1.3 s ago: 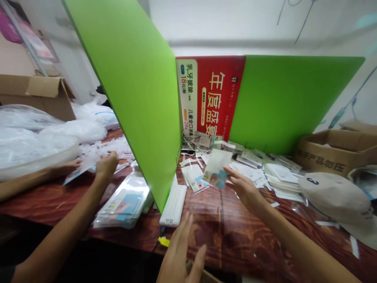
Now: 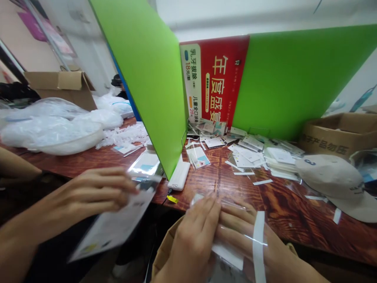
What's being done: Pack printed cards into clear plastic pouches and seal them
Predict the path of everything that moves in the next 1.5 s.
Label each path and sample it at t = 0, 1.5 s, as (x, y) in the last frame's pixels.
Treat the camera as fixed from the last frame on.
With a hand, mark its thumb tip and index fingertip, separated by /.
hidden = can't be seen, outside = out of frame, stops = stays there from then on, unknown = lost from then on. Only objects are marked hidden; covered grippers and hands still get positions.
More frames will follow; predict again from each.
clear pouch with printed card: (223, 240) (186, 222)
left hand: (212, 232)/(224, 204) (176, 200)/(178, 198)
right hand: (229, 244)/(214, 234) (224, 270)/(223, 282)

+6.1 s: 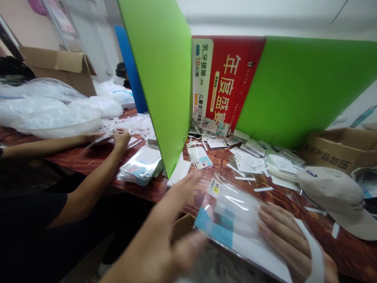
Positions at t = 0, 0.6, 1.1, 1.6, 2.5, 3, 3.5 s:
clear pouch with printed card: (244, 226) (215, 257) (219, 248) (212, 245) (214, 255) (184, 228) (218, 272)
left hand: (206, 215)/(203, 174) (213, 208)/(201, 225) (206, 203)/(201, 227) (206, 217)/(208, 203) (213, 221)/(220, 209) (177, 199)/(176, 198) (210, 232)/(211, 227)
right hand: (272, 250)/(250, 229) outside/(232, 275) (234, 265)/(218, 258) (238, 247)/(218, 235) (214, 209)/(208, 213) (230, 271)/(220, 274) (234, 241)/(230, 242)

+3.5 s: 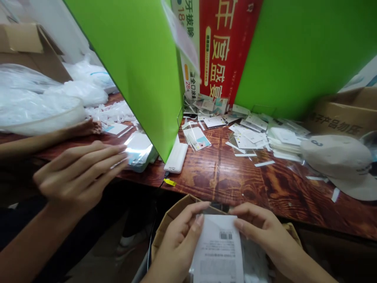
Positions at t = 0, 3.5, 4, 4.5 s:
clear pouch with printed card: hidden (210, 113) (197, 174) (208, 208)
right hand: (232, 221)/(229, 220) (221, 108)/(217, 107) (220, 220)/(190, 195) (230, 268)/(190, 270)

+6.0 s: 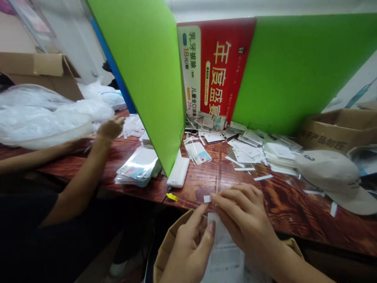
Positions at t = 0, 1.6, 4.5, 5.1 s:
clear pouch with printed card: hidden hidden (206, 142) (211, 215)
left hand: (214, 220)/(214, 201) (209, 221)/(203, 218) unknown
right hand: (220, 206)/(212, 201) (229, 221)/(224, 218) (223, 146)/(216, 136) (228, 248)/(212, 229)

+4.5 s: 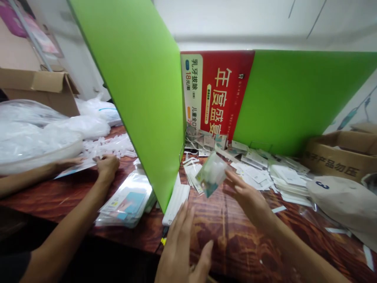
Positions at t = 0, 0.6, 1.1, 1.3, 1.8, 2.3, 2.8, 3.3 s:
clear pouch with printed card: (212, 173) outside outside outside outside outside outside outside
white adhesive backing strip: hidden outside outside outside outside (279, 265) hidden hidden
right hand: (233, 179)/(223, 166) outside outside outside outside (301, 257)/(295, 262) outside outside

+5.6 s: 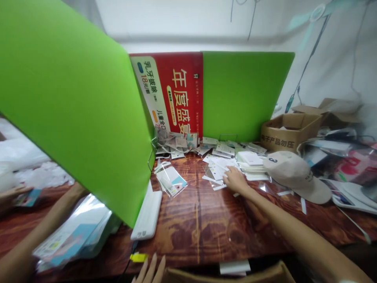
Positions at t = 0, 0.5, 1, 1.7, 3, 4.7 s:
clear pouch with printed card: hidden hidden (214, 176) outside outside outside
right hand: (222, 178)/(222, 173) (224, 159)/(226, 155) (220, 165)/(219, 171) outside outside outside

